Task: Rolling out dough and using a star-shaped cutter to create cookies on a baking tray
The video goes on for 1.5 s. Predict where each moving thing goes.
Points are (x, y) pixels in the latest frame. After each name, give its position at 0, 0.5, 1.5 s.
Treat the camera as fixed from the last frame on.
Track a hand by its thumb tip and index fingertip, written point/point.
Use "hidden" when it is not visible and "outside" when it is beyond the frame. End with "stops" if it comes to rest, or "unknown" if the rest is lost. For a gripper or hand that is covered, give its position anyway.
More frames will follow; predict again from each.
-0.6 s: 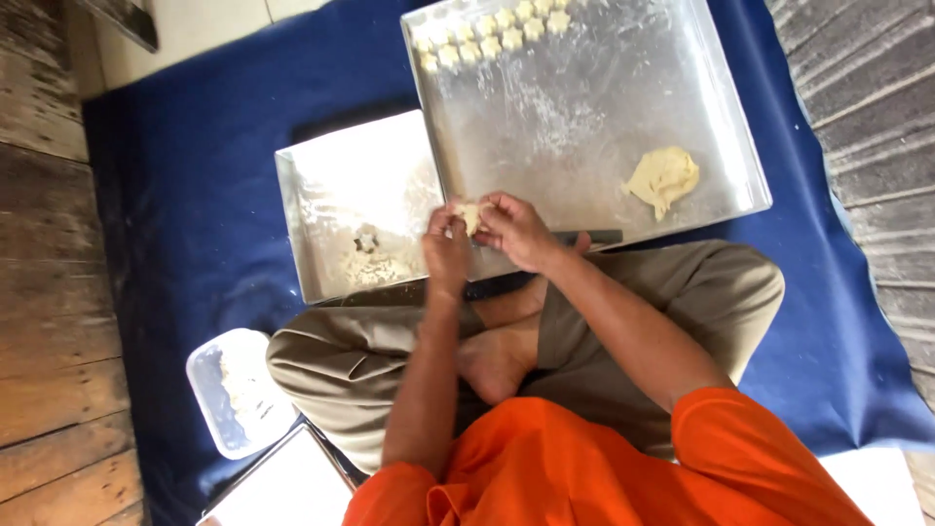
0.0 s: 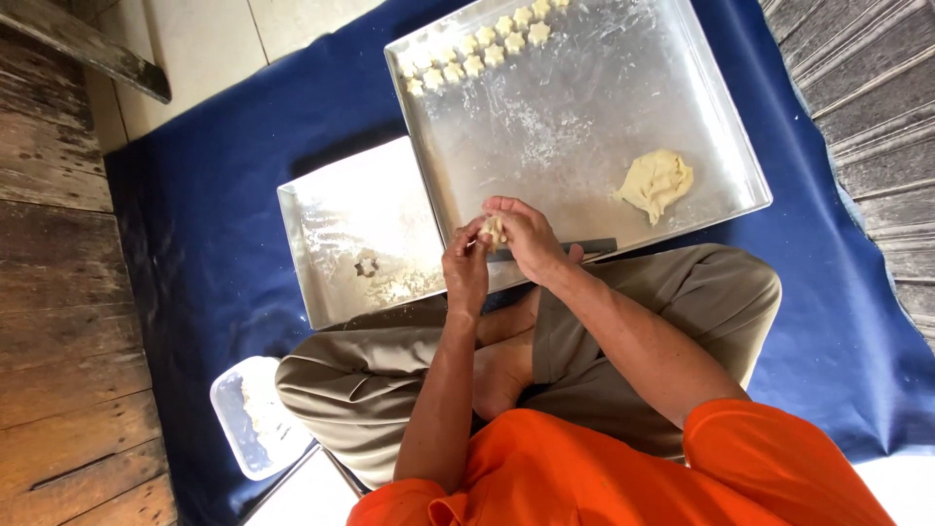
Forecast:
small piece of dough: (492, 229) (467, 226) (473, 224)
left hand: (490, 237)/(483, 219) (463, 224)/(459, 214) (457, 223)/(466, 218)
right hand: (502, 219)/(492, 200) (468, 238)/(472, 206) (475, 217)/(475, 207)

